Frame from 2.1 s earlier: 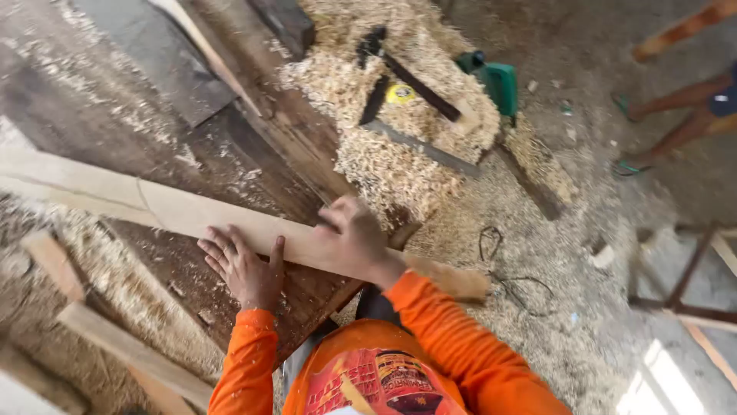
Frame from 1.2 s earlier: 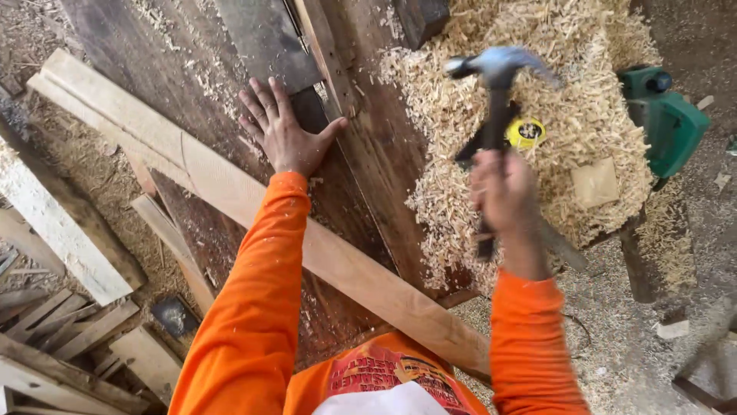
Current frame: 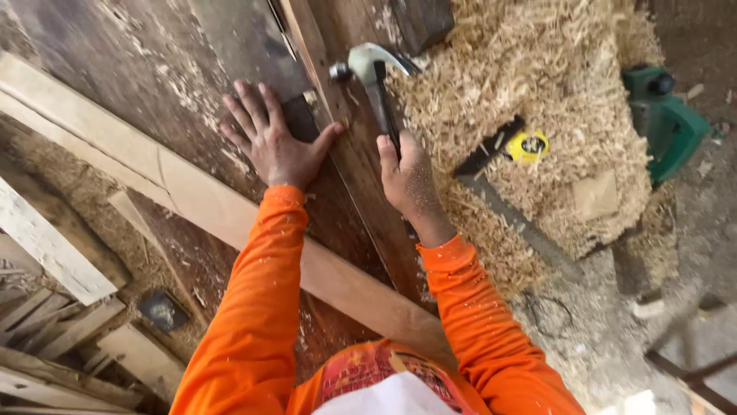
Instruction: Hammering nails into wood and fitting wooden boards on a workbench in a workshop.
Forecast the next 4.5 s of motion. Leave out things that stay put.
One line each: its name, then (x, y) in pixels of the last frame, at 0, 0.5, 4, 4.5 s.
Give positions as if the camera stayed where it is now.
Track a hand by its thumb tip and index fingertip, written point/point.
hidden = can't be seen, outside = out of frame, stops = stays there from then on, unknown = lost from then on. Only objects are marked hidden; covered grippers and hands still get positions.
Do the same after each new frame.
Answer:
claw hammer with dark handle: (383, 113) (368, 128) hidden (555, 179)
left hand: (342, 126)/(257, 81) (339, 131)/(255, 88) (320, 150)/(237, 110) (313, 164)/(234, 123)
right hand: (384, 143)/(386, 154) (363, 148)/(378, 145) unknown

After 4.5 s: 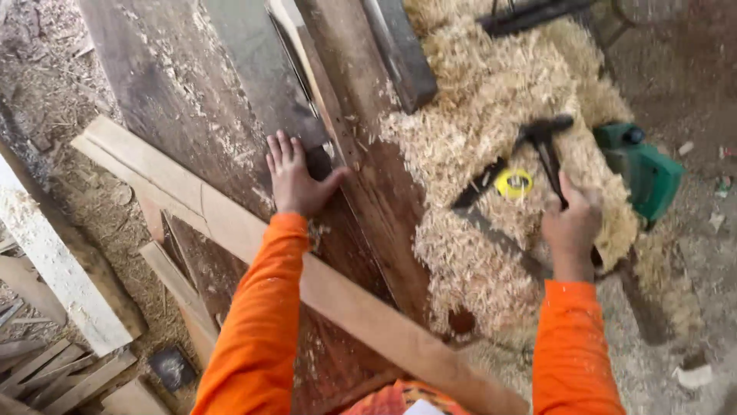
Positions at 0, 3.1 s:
left hand: (349, 173)/(289, 141) outside/(598, 407)
right hand: (559, 197)/(572, 174) (523, 315)/(512, 305)

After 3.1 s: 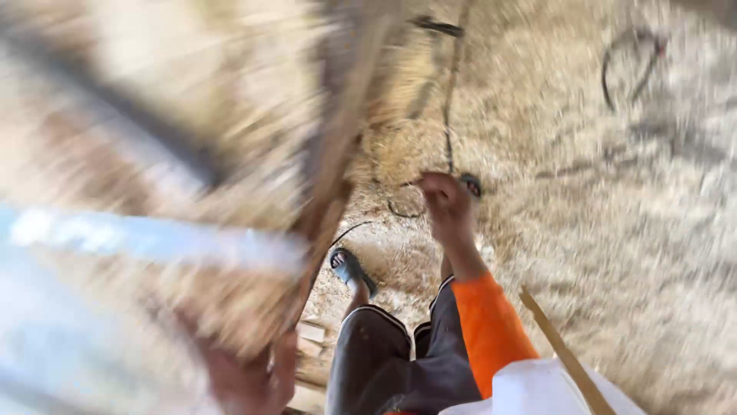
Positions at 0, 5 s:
left hand: outside/(167, 381) (196, 312)/(191, 296)

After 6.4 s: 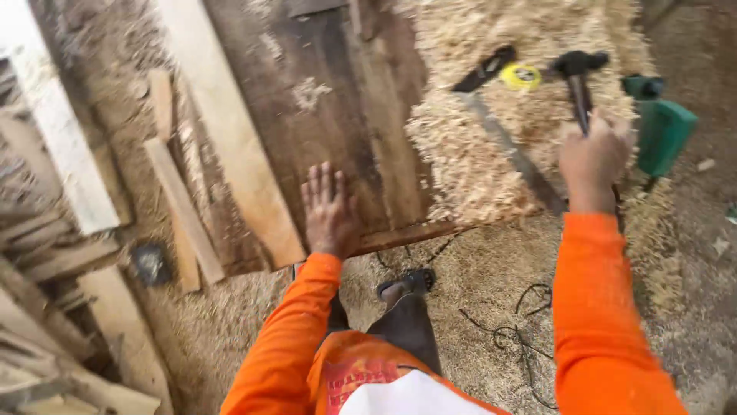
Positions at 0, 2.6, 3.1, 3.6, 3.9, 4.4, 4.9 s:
claw hammer with dark handle: (585, 118) hidden (561, 142) stops
long pale wooden plank: (225, 121) (400, 186) (379, 178) (357, 176) (349, 171) (343, 159) (314, 120)
left hand: (352, 198)/(335, 173) (406, 142)/(392, 96) (381, 124)/(346, 84) (380, 111)/(345, 72) (379, 97)/(341, 61) (387, 109)/(356, 77) (385, 132)/(357, 100)

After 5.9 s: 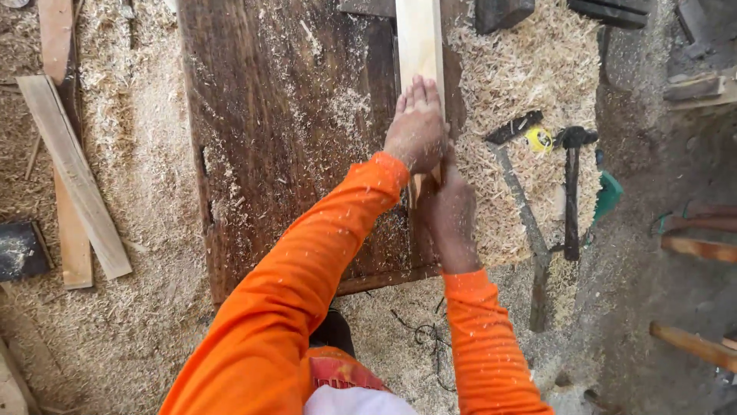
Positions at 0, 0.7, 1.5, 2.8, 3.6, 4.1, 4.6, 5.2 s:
long pale wooden plank: (419, 52) (421, 4) (416, 30) outside outside outside outside outside
left hand: (444, 127)/(424, 81) (449, 76)/(428, 31) (217, 23)/outside (223, 13)/outside (239, 15)/(194, 4) (240, 38)/(217, 35) (280, 55)/(278, 66) (119, 168)/(105, 167)
right hand: (426, 173)/(453, 136) (442, 138)/(452, 144) (431, 79)/(443, 92) outside unknown

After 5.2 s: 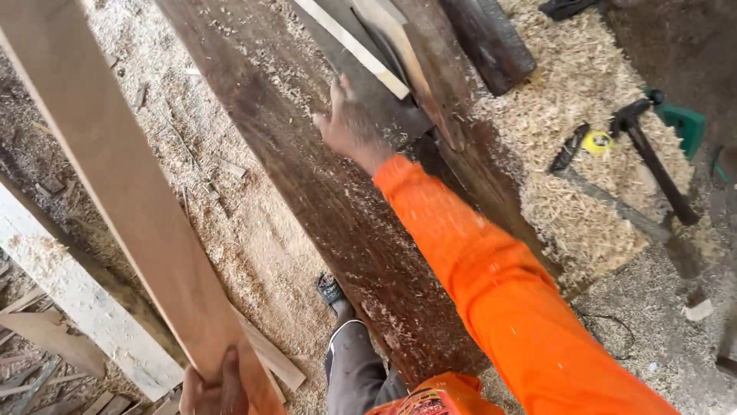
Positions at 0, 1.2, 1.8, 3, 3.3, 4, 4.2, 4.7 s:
claw hammer with dark handle: (652, 159) (652, 159) (652, 159) (596, 224) (512, 181) (497, 177) (521, 154) (532, 154)
long pale wooden plank: (121, 184) (153, 210) (310, 205) (346, 183) stops
left hand: (235, 351)/(224, 352) (241, 358)/(234, 370) (347, 268)/(336, 280) (475, 186)/(433, 162) (469, 175)/(425, 156) (466, 165)/(427, 145) stops
right hand: (320, 117)/(339, 78) (283, 310)/(298, 225) (602, 246)/(614, 233) (621, 208)/(588, 221) (522, 165)/(505, 182) (500, 150)/(489, 171) (527, 140)/(508, 161) (535, 153)/(518, 163)

